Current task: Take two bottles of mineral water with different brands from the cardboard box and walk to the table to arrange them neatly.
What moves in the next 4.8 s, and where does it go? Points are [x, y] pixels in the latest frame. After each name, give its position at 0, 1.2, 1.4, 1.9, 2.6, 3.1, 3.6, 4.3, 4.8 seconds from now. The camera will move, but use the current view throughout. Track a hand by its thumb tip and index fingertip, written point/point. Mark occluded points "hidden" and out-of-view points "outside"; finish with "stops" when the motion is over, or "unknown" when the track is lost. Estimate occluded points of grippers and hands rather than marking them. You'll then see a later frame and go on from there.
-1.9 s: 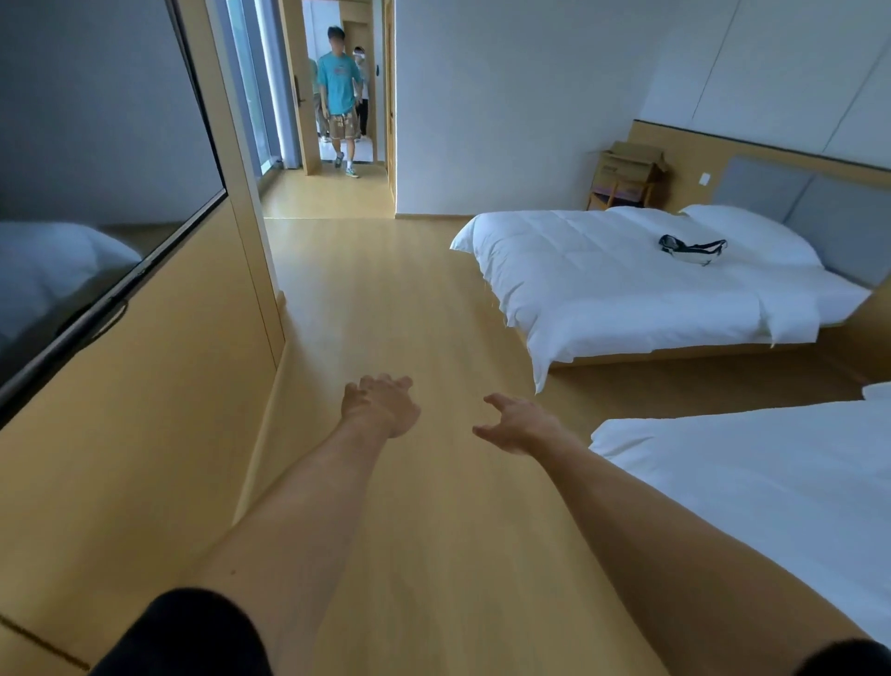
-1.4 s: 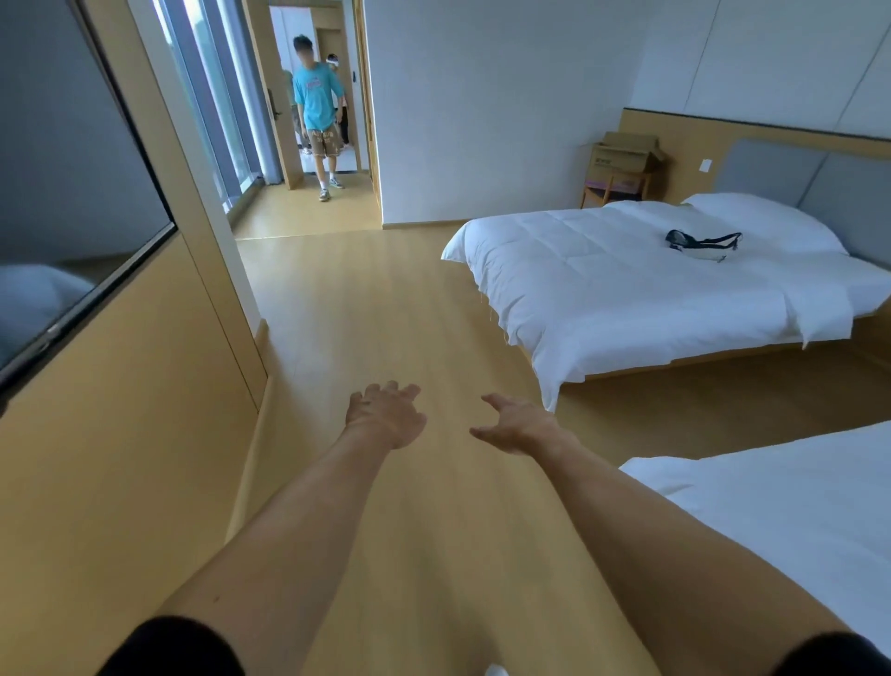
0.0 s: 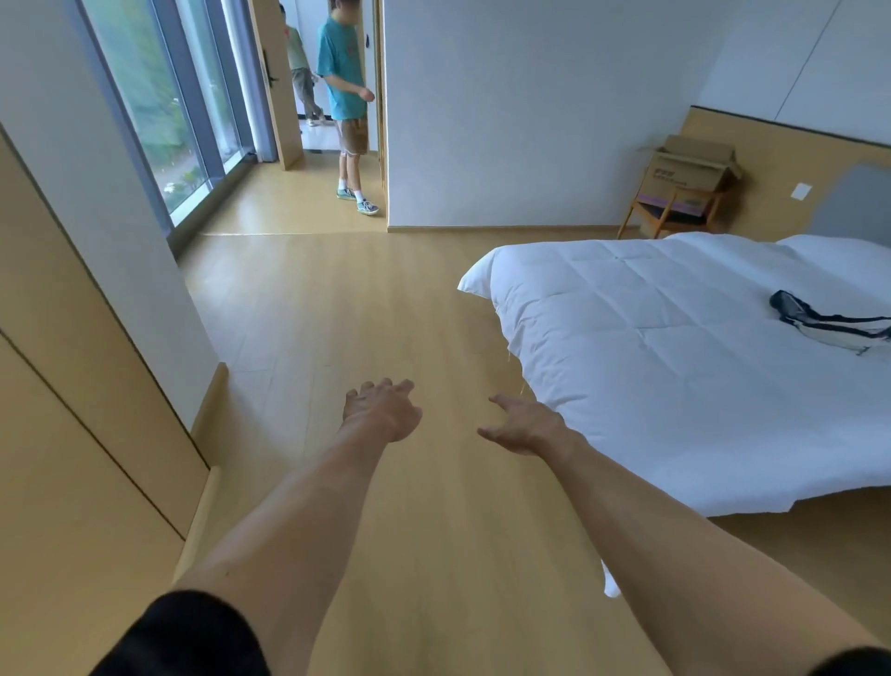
left hand: [417, 405]/[408, 384] [426, 239]/[418, 234] [419, 222]/[414, 218] [398, 191]/[396, 189] [388, 156]/[385, 155] [412, 146]/[413, 146] [443, 138]/[446, 138] [481, 134]/[484, 135] [516, 142]/[520, 143]
right hand: [478, 426]/[491, 395] [454, 243]/[460, 237] [449, 227]/[457, 221] [425, 197]/[434, 195] [404, 162]/[408, 163] [427, 154]/[435, 156] [453, 145]/[462, 148] [490, 147]/[498, 150] [523, 150]/[532, 154]

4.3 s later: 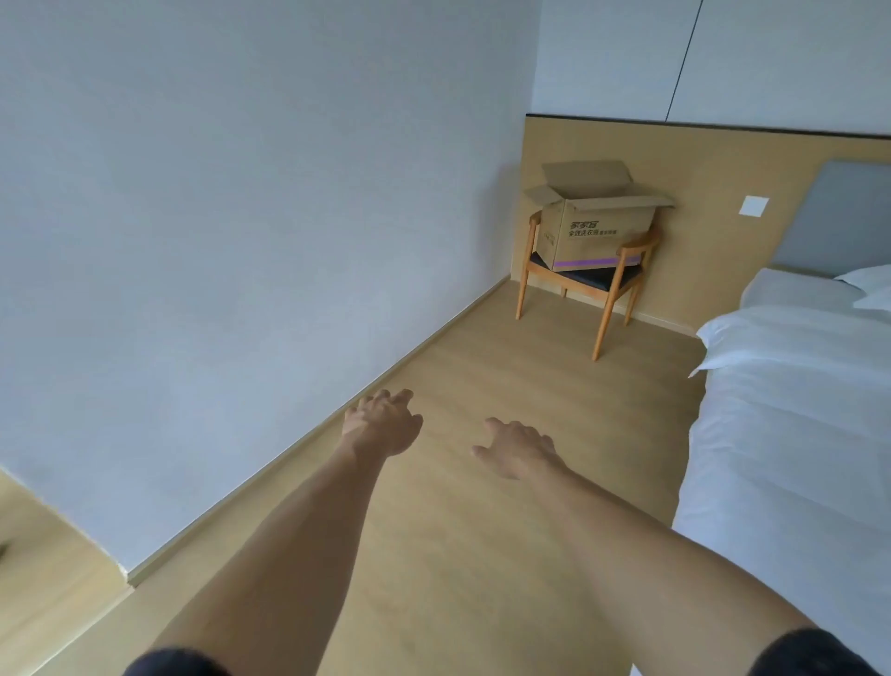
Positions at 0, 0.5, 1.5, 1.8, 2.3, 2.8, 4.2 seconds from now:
left hand: [416, 413]/[408, 392] [487, 346]/[482, 335] [582, 263]/[583, 260] [602, 237]/[600, 234] [637, 217]/[636, 214] [663, 188]/[661, 189] [577, 199]/[569, 202]
right hand: [476, 445]/[490, 426] [531, 366]/[545, 360] [612, 271]/[626, 269] [630, 244]/[642, 244] [662, 219]/[672, 218] [687, 188]/[696, 190] [621, 201]/[621, 203]

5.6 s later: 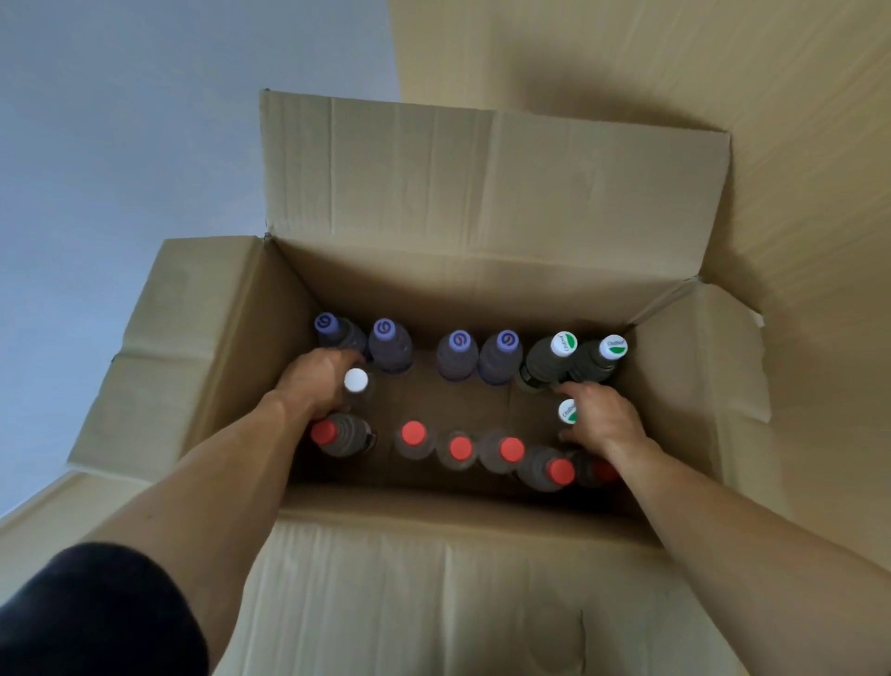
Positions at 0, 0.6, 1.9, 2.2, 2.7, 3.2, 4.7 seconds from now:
red-and-white label water bottle: [355, 392] [387, 378] [442, 360] [423, 378] [335, 389] [113, 568] outside
green label water bottle: [561, 421] [584, 405] [538, 377] [525, 395] [443, 444] outside hidden
left hand: [352, 405]/[358, 373] [390, 398]/[385, 366] [448, 234]/[464, 290] [438, 332]/[440, 313] [281, 362]/[320, 373] outside unknown
right hand: [560, 435]/[559, 385] [588, 416]/[588, 382] [569, 224]/[518, 275] [508, 281]/[494, 293] [382, 297]/[382, 335] outside unknown

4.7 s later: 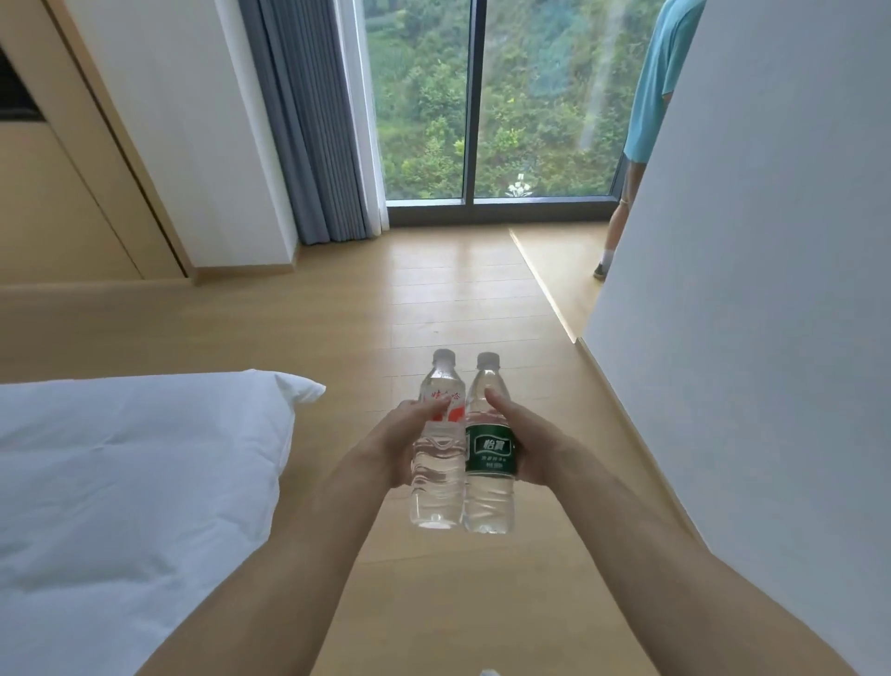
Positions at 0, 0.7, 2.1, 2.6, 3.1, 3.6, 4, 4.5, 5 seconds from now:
red-and-white label water bottle: [439, 443] [410, 325] [280, 191] [230, 189] [135, 177] [51, 180] outside outside outside
green label water bottle: [490, 446] [446, 320] [300, 189] [249, 186] [156, 173] [82, 176] [10, 169] outside outside
left hand: [460, 401]/[467, 418] [415, 284]/[425, 308] [274, 165]/[285, 186] [218, 162]/[233, 186] [120, 150]/[135, 172] [37, 157]/[45, 175] outside outside outside
right hand: [477, 391]/[461, 423] [427, 291]/[423, 314] [283, 169]/[282, 192] [229, 169]/[234, 190] [133, 155]/[140, 174] [58, 157]/[65, 177] outside outside outside

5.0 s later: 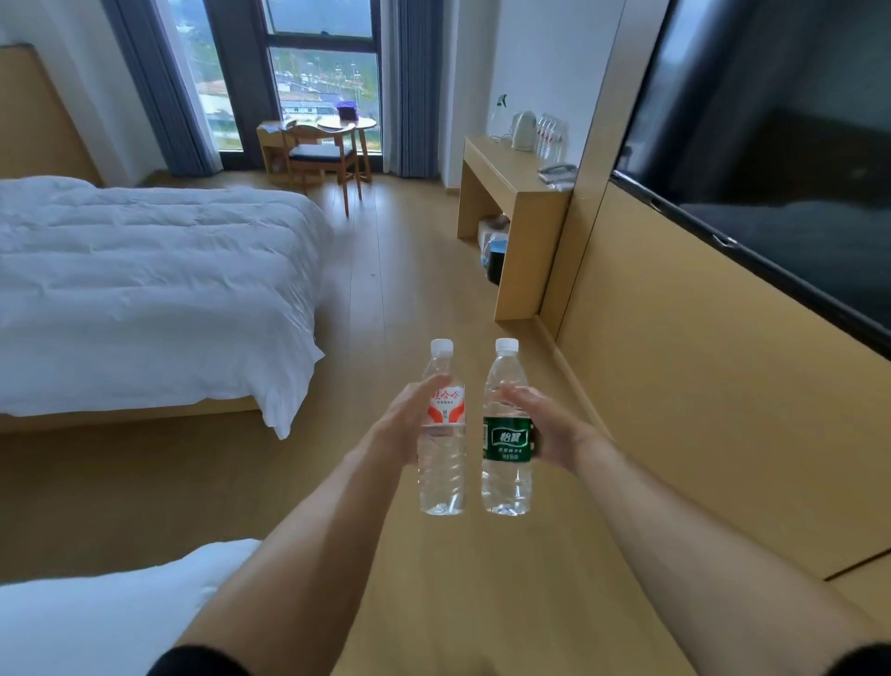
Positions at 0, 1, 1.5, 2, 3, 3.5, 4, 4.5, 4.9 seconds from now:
red-and-white label water bottle: [441, 432] [404, 264] [387, 211] [385, 188] [407, 149] [424, 134] [459, 133] [496, 133] [521, 133]
green label water bottle: [507, 432] [442, 260] [419, 210] [411, 189] [423, 152] [436, 138] [469, 134] [504, 138] [527, 139]
left hand: [459, 380]/[454, 400] [408, 231]/[412, 249] [394, 188]/[397, 202] [391, 170]/[394, 182] [413, 137]/[414, 146] [432, 123]/[432, 132] [468, 122]/[468, 135] [506, 121]/[504, 133] [532, 125]/[533, 133]
right hand: [496, 388]/[494, 396] [435, 233]/[433, 251] [413, 187]/[414, 204] [407, 170]/[402, 185] [421, 137]/[416, 148] [437, 124]/[434, 135] [472, 124]/[466, 129] [505, 127]/[507, 135] [530, 128]/[536, 138]

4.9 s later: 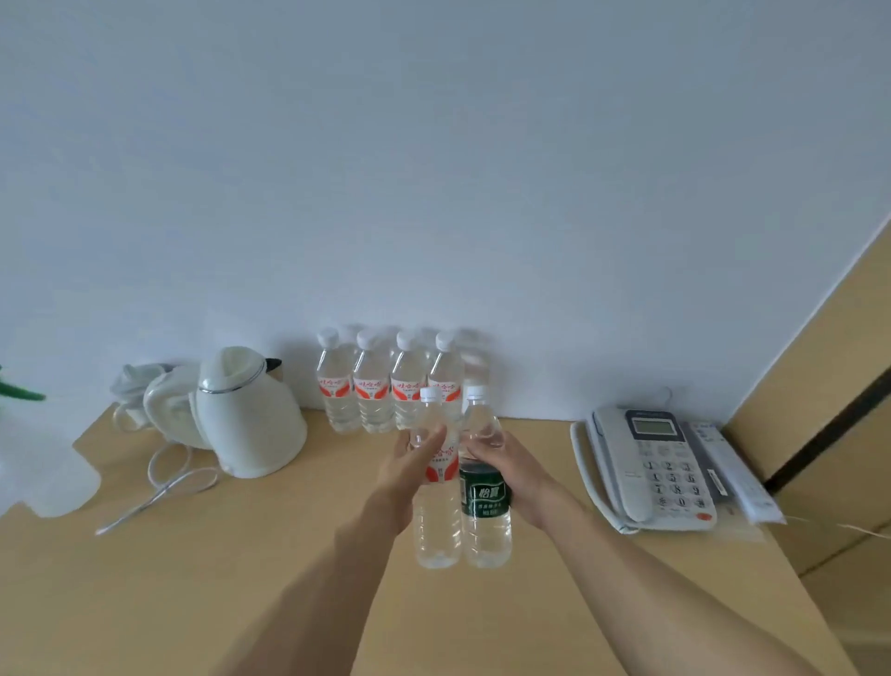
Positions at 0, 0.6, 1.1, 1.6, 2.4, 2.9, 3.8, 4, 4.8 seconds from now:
red-and-white label water bottle: [436, 482] [482, 442] [482, 423] [483, 426] [483, 403] [485, 385] stops
green label water bottle: [484, 482] [527, 448] [527, 430] [524, 432] [525, 432] [525, 433] [528, 423] [528, 407] [517, 386]
left hand: [447, 429]/[438, 434] [498, 448]/[485, 414] [493, 428]/[478, 397] [493, 412]/[480, 373] [492, 370]/[494, 344] [488, 348]/[489, 328] [473, 337]/[489, 327] [473, 338]/[490, 327] [463, 345]/[480, 340]
right hand: [458, 445]/[470, 442] [512, 452]/[526, 422] [512, 439]/[522, 406] [511, 437]/[524, 406] [517, 432]/[527, 403] [519, 434]/[530, 409] [523, 421]/[540, 401] [526, 405]/[542, 382] [514, 383]/[533, 361]

